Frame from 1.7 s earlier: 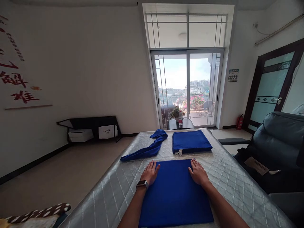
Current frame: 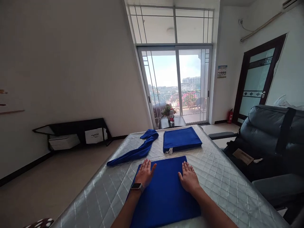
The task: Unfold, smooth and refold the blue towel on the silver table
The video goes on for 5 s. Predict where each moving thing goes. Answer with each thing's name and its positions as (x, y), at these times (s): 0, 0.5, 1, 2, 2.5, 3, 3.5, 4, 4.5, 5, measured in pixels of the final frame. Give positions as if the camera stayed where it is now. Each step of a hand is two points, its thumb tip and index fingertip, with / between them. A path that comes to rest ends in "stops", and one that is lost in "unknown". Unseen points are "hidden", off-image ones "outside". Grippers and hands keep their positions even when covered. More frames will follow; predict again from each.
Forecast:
left hand: (156, 167)/(152, 161) (184, 173)/(182, 164) (170, 175)/(166, 167) (153, 177)/(149, 170) (147, 178)/(144, 170) (147, 178)/(143, 171) (145, 178)/(140, 172) (183, 183)/(180, 172) (179, 183)/(175, 173) (173, 185)/(168, 174)
right hand: (179, 172)/(183, 163) (182, 174)/(183, 164) (181, 173)/(184, 164) (180, 173)/(183, 164) (179, 173)/(183, 164) (179, 177)/(182, 167) (180, 180)/(183, 169) stops

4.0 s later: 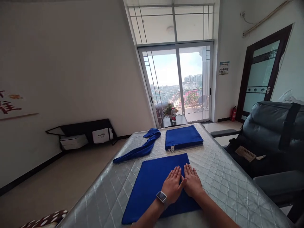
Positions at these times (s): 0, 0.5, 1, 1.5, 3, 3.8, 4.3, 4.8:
left hand: (183, 179)/(181, 168) (180, 179)/(176, 170) (174, 181)/(169, 171) (161, 183)/(156, 174) (140, 190)/(142, 180) (174, 191)/(175, 178) (177, 195)/(178, 179) (155, 200)/(158, 185)

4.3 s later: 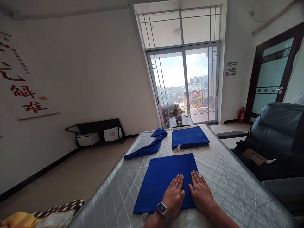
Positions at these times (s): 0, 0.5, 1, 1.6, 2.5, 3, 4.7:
left hand: (184, 191)/(184, 177) (163, 195)/(165, 181) (149, 198)/(150, 185) (149, 200)/(147, 186) (195, 216)/(193, 192) (174, 211)/(173, 193) (145, 210)/(144, 195)
right hand: (190, 185)/(191, 173) (190, 185)/(191, 173) (190, 185)/(191, 173) (188, 190)/(191, 178) (193, 201)/(192, 186) (191, 200)/(192, 186) (189, 180)/(191, 170)

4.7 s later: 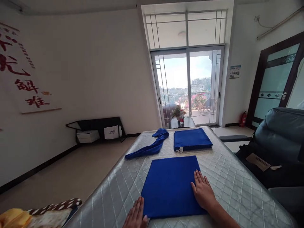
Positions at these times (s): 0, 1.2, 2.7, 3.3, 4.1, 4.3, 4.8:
left hand: (147, 213)/(145, 196) (164, 189)/(165, 177) (152, 187)/(153, 177) (151, 186)/(152, 176) (186, 173)/(185, 165) (176, 173)/(175, 165) (155, 174)/(154, 167)
right hand: (192, 183)/(194, 173) (193, 183)/(195, 173) (190, 170)/(192, 162) stops

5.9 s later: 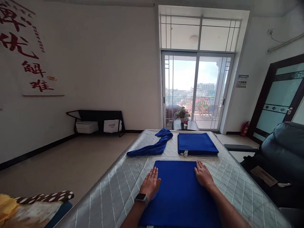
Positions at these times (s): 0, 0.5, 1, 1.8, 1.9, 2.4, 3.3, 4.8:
left hand: (160, 178)/(157, 170) (163, 174)/(159, 168) (200, 171)/(199, 164) (166, 168)/(163, 162) (163, 168)/(161, 162) (162, 168)/(161, 161) (162, 168)/(161, 162) (164, 179)/(164, 170)
right hand: (196, 170)/(197, 162) (197, 169)/(198, 162) (199, 172)/(197, 163) (197, 169)/(198, 162) (197, 169)/(197, 162) (196, 169)/(197, 162) (196, 177)/(198, 169) (198, 177)/(199, 169)

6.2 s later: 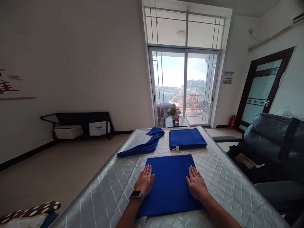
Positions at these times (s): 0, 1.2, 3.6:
left hand: (152, 174)/(151, 167) (159, 187)/(160, 176) (146, 208)/(148, 192)
right hand: (187, 178)/(189, 169) (189, 178)/(190, 168) (191, 195)/(193, 182)

